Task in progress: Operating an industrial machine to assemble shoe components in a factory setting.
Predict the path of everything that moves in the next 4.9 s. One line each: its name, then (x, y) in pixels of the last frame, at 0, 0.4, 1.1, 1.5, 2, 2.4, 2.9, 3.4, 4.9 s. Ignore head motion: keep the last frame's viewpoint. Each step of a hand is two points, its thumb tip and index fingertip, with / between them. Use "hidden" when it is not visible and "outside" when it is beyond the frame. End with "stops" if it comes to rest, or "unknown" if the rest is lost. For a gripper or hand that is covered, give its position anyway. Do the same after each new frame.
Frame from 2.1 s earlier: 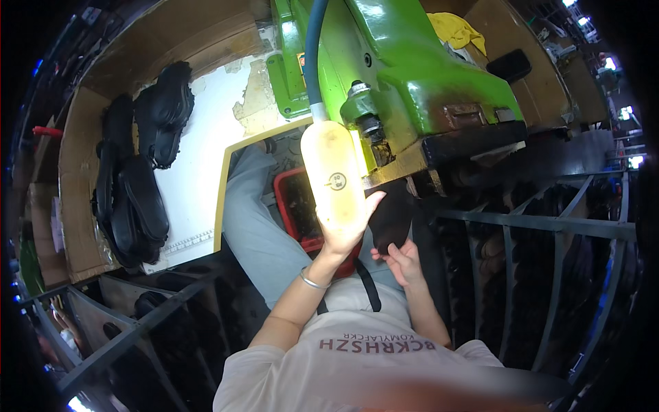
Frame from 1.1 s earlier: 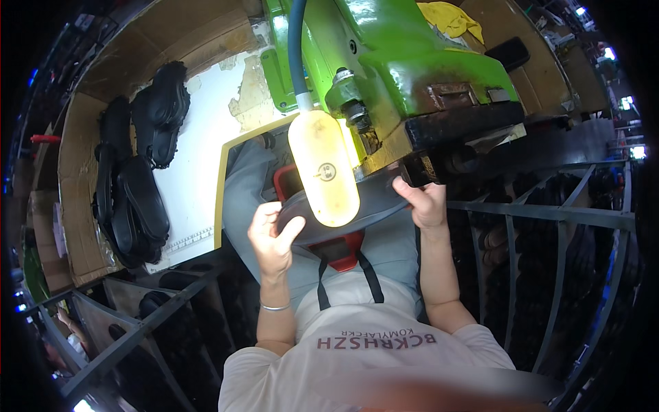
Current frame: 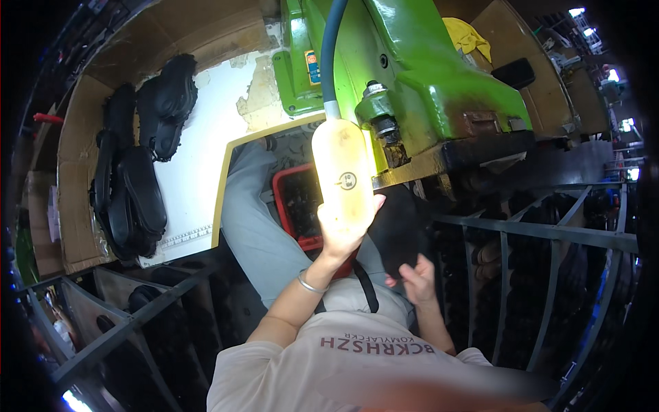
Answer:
black rubber shoe sole: (397, 229) (400, 213) (399, 205) (392, 206) (385, 213) (379, 218) (376, 229) (396, 229) (352, 216)
left hand: (377, 204)/(369, 194) (364, 208)/(357, 201) (383, 194)/(355, 176) (369, 205)/(344, 186) (330, 206)/(314, 206) (361, 221)/(342, 207) (375, 208)/(372, 204) (376, 199)/(375, 202) (304, 235)/(298, 220)
right hand: (403, 266)/(398, 253) (452, 212)/(448, 203) (436, 211)/(435, 202) (434, 211)/(434, 200) (430, 214)/(428, 208) (408, 218)/(406, 207) (362, 263)/(350, 257) (400, 268)/(391, 263) (383, 195)/(387, 178)

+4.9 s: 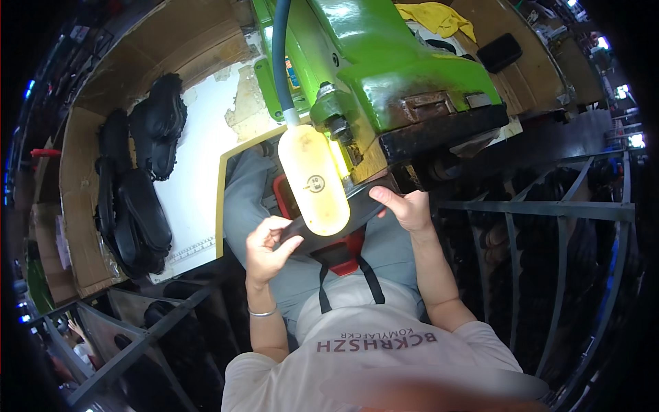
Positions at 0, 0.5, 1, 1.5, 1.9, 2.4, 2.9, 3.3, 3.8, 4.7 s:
black rubber shoe sole: (345, 214) (364, 213) (431, 193) (453, 87) (419, 47) hidden hidden hidden hidden hidden
black rubber shoe sole: (160, 123) (160, 123) (160, 123) (160, 123) (160, 123) (149, 125) (325, 216) (376, 227) (403, 212) (335, 231)
left hand: (302, 237)/(294, 223) (369, 219)/(358, 197) (319, 216)/(316, 205) (231, 189)/(221, 172) (173, 165)/(160, 162) (176, 125)/(157, 129) (304, 241)/(285, 198) (378, 197)/(373, 201) (366, 208)/(361, 201) (306, 253)/(303, 239)
right hand: (375, 190)/(377, 173) (367, 199)/(394, 186) (456, 177)/(460, 164) (451, 121)/(443, 108) (410, 67)/(416, 66) (372, 165)/(368, 160) (364, 226)/(359, 208) (365, 268)/(364, 244) (443, 216)/(444, 192) (362, 196)/(369, 165)

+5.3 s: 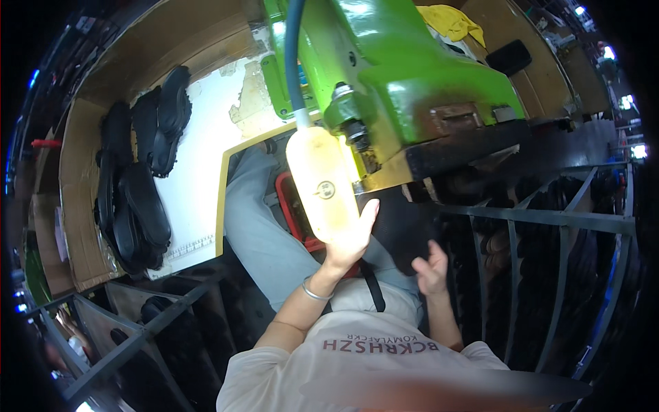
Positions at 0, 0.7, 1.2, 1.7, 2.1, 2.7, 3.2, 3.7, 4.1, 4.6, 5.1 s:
black rubber shoe sole: (399, 227) (395, 221) (393, 225) (383, 231) (385, 234) (381, 214) (334, 229) (385, 201) (358, 219) (372, 217) (450, 148)
left hand: (364, 202)/(361, 196) (384, 193)/(375, 197) (385, 192)/(376, 200) (363, 200)/(359, 204) (367, 197)/(362, 211) (336, 218)/(323, 201) (292, 246)/(282, 242) (349, 212)/(343, 201) (312, 220)/(305, 214) (349, 242)/(343, 234) (175, 144)/(157, 143)
right hand: (414, 261)/(414, 242) (391, 249)/(383, 238) (382, 261)/(374, 251) (379, 263)/(372, 256) (384, 269)/(375, 262) (433, 190)/(432, 183) (368, 202)/(371, 180) (433, 177)/(435, 173) (394, 184)/(397, 172) (361, 203)/(368, 195) (463, 189)/(454, 183)

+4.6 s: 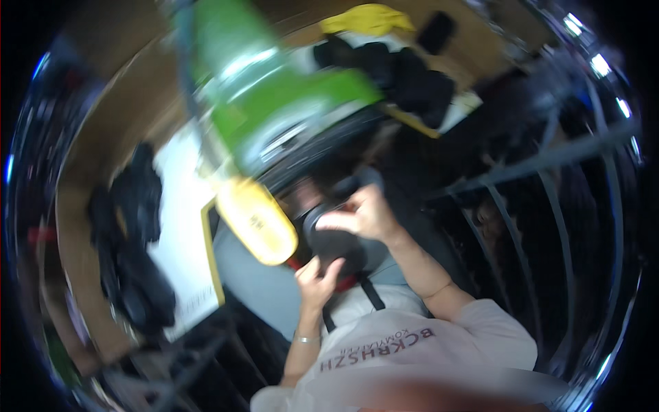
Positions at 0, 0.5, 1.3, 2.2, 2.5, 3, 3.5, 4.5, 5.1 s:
black rubber shoe sole: (340, 232) (398, 141) (373, 76) (315, 79) (307, 85) hidden hidden hidden hidden
black rubber shoe sole: (144, 191) (144, 191) (147, 173) (146, 171) (145, 188) (225, 281) (334, 264) (356, 217) (317, 255)
left hand: (333, 261)/(326, 255) (158, 214)/(142, 217) (169, 196)/(153, 201) (162, 182)/(149, 197) (157, 200)/(146, 212) (240, 295)/(208, 286) (327, 265)/(310, 223) (325, 230)/(317, 221) (307, 280)/(304, 269)
right hand: (325, 223)/(330, 213) (427, 175)/(416, 173) (382, 116)/(373, 111) (320, 95)/(319, 97) (310, 114)/(315, 110) (315, 223)/(312, 219) (357, 271)/(347, 250) (403, 183)/(406, 165) (335, 219)/(329, 188)

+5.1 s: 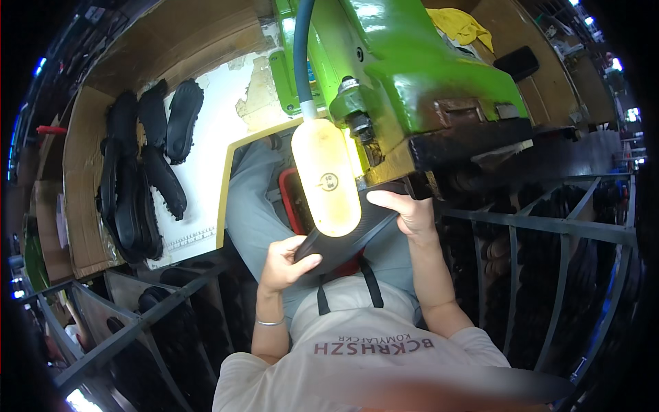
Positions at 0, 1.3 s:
black rubber shoe sole: (350, 232) (376, 212)
left hand: (319, 252)/(320, 239) (325, 210)/(321, 191)
right hand: (374, 200)/(380, 168) (427, 172)/(426, 148)

